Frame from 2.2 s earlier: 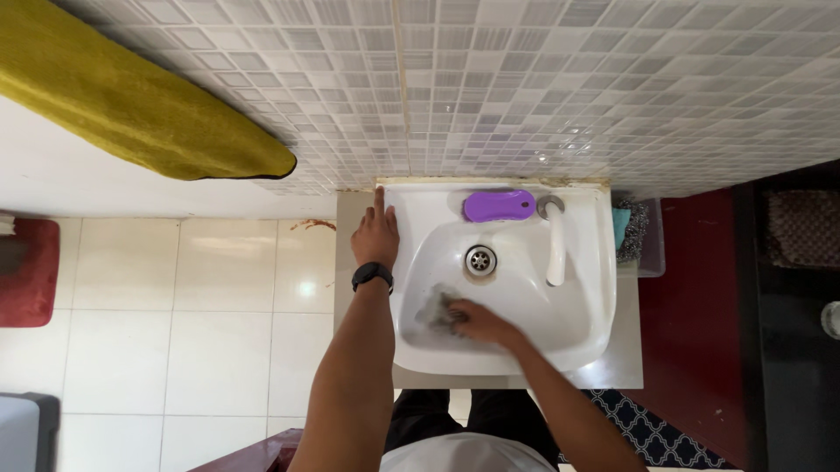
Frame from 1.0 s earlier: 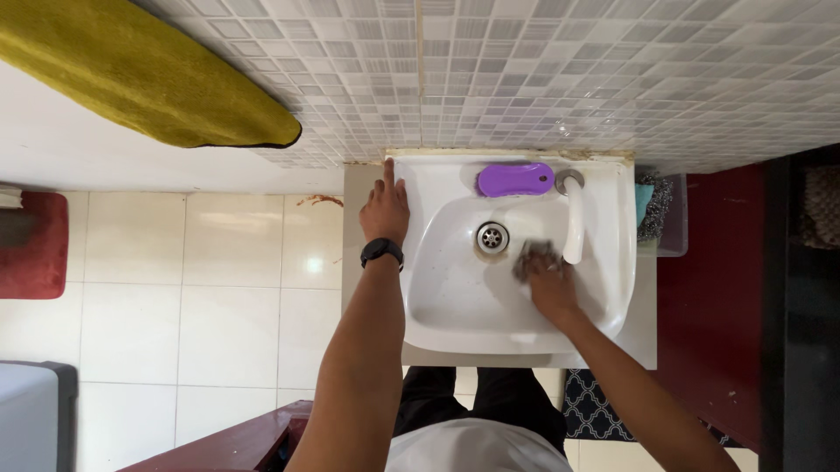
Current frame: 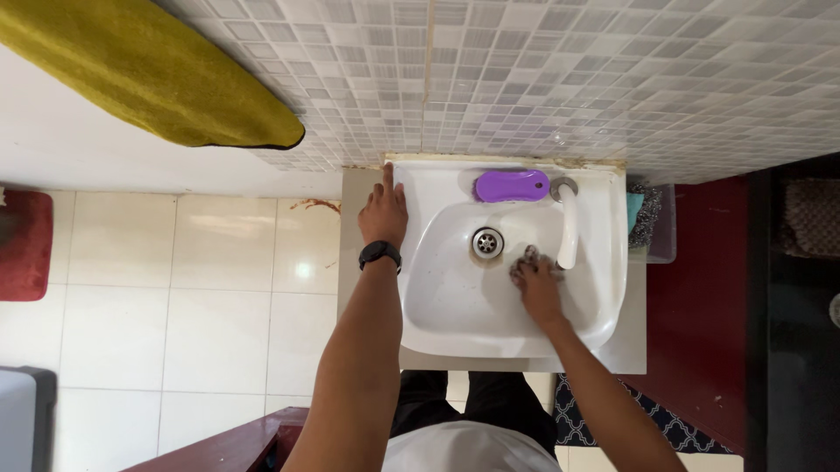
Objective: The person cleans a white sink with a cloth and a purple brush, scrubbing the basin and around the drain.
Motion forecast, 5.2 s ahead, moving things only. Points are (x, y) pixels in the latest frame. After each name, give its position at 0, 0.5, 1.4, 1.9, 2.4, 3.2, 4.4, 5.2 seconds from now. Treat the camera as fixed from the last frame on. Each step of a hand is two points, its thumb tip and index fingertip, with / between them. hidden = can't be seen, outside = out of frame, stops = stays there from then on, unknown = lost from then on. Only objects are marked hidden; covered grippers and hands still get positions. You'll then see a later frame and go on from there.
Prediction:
gray patterned cloth: (532, 264) (446, 282) (446, 241) (503, 260) (498, 231) (514, 238) (444, 275) (448, 278)
right hand: (517, 278)/(519, 263) (447, 293)/(442, 284) (442, 257)/(442, 243) (498, 274)/(495, 259) (498, 249)/(498, 232) (504, 249)/(509, 234) (446, 284)/(447, 268) (453, 296)/(451, 285)

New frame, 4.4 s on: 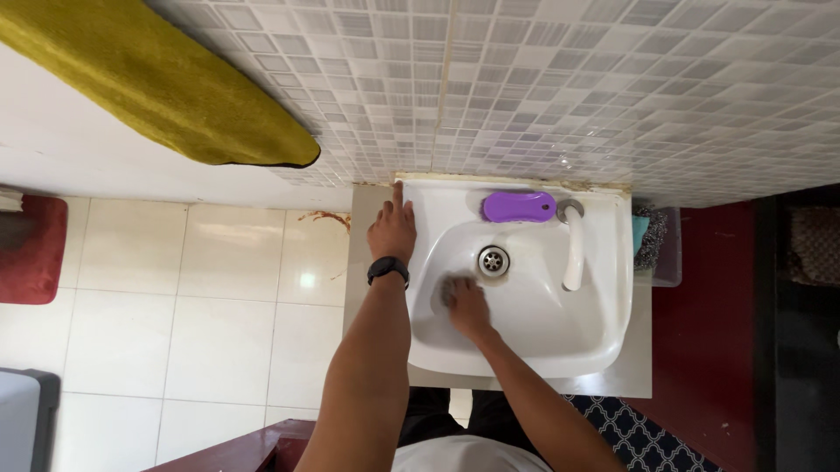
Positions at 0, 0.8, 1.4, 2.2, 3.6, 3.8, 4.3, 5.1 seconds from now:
gray patterned cloth: (451, 290) (456, 293) (528, 260) (508, 285) (491, 238) (546, 241) (469, 234) (466, 301)
purple scrub brush: (518, 207) (518, 207) (518, 207) (518, 207) (518, 207) (518, 207) (518, 207) (500, 282)
right hand: (453, 299)/(455, 283) (460, 312)/(458, 300) (510, 274)/(522, 257) (502, 296)/(509, 284) (489, 238)/(498, 235) (543, 240)/(555, 241) (464, 231)/(480, 225) (475, 307)/(468, 295)

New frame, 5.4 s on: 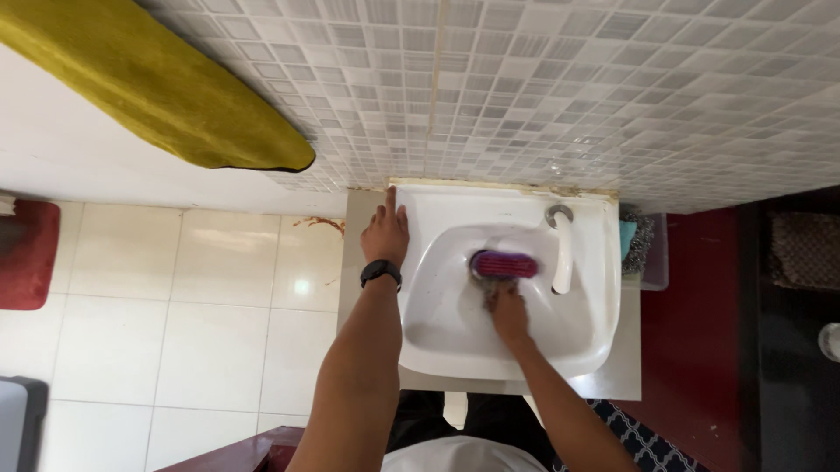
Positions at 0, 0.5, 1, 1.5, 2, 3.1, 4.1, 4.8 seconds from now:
gray patterned cloth: (495, 291) (459, 262) (440, 303) (445, 292) (489, 310) (489, 310) (524, 275) (437, 300)
purple scrub brush: (505, 265) (498, 269) (496, 275) (496, 275) (490, 276) (453, 203) stops
right hand: (498, 300)/(500, 288) (460, 276)/(456, 262) (453, 319)/(446, 305) (442, 311)/(447, 292) (483, 292)/(493, 269) (468, 221)/(472, 201) (524, 288)/(517, 269) (447, 324)/(435, 303)

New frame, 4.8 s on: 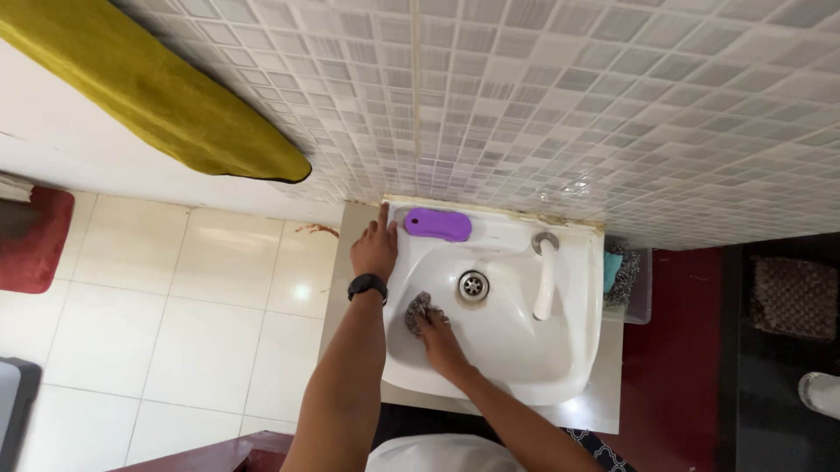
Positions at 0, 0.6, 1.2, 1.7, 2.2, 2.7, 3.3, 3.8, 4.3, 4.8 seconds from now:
gray patterned cloth: (419, 313) (451, 274) (506, 291) (433, 273) (503, 286) (406, 311) (437, 268) (441, 336) (462, 321) (457, 320)
right hand: (428, 338)/(417, 316) (452, 287)/(462, 263) (503, 308)/(504, 290) (435, 287)/(434, 269) (497, 290)/(510, 283) (410, 310)/(410, 295) (438, 270)/(445, 260) (440, 345)/(440, 328) (453, 330)/(461, 310) (467, 333)/(459, 316)

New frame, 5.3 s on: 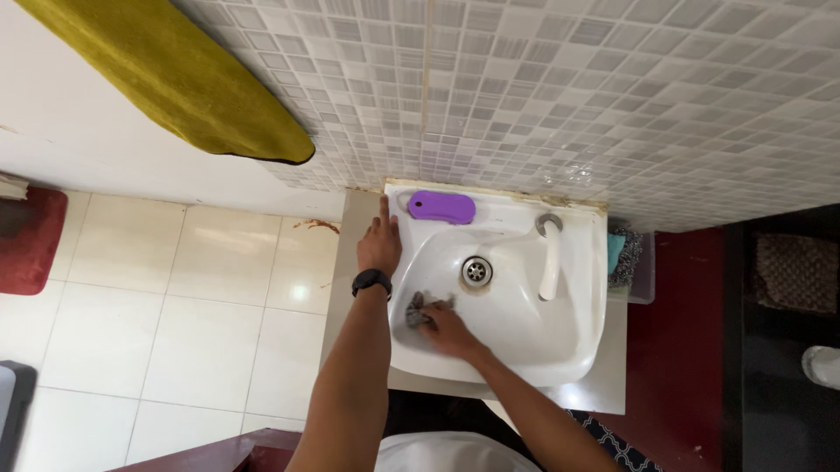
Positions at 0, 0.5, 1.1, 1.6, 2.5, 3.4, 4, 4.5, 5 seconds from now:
gray patterned cloth: (420, 311) (510, 283) (491, 319) (450, 312) (434, 307) (426, 287) (481, 288) (446, 244) (490, 244)
right hand: (421, 328)/(421, 309) (518, 306)/(507, 283) (491, 330)/(483, 321) (456, 337)/(454, 323) (439, 330)/(432, 323) (418, 298)/(421, 282) (475, 295)/(471, 279) (454, 246)/(459, 239) (488, 239)/(501, 240)

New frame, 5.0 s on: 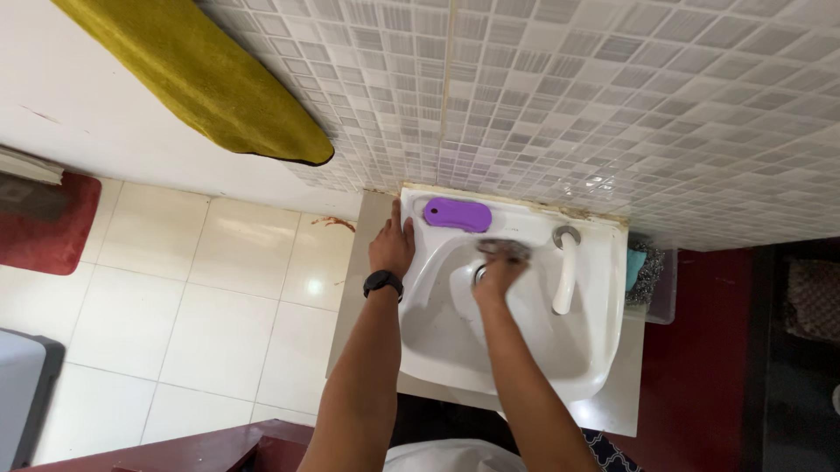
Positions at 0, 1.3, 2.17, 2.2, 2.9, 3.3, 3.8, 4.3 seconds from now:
gray patterned cloth: (504, 250) (470, 302) (531, 261) (528, 262) (474, 250) (507, 237) (434, 287) (451, 259)
purple scrub brush: (457, 214) (457, 214) (457, 214) (457, 214) (457, 214) (457, 214) (442, 239) (512, 290)
right hand: (502, 245)/(516, 247) (460, 313)/(468, 292) (528, 257)/(541, 259) (523, 255)/(536, 257) (484, 263)/(494, 255) (506, 241)/(523, 236) (436, 283)/(440, 273) (453, 252)/(461, 255)

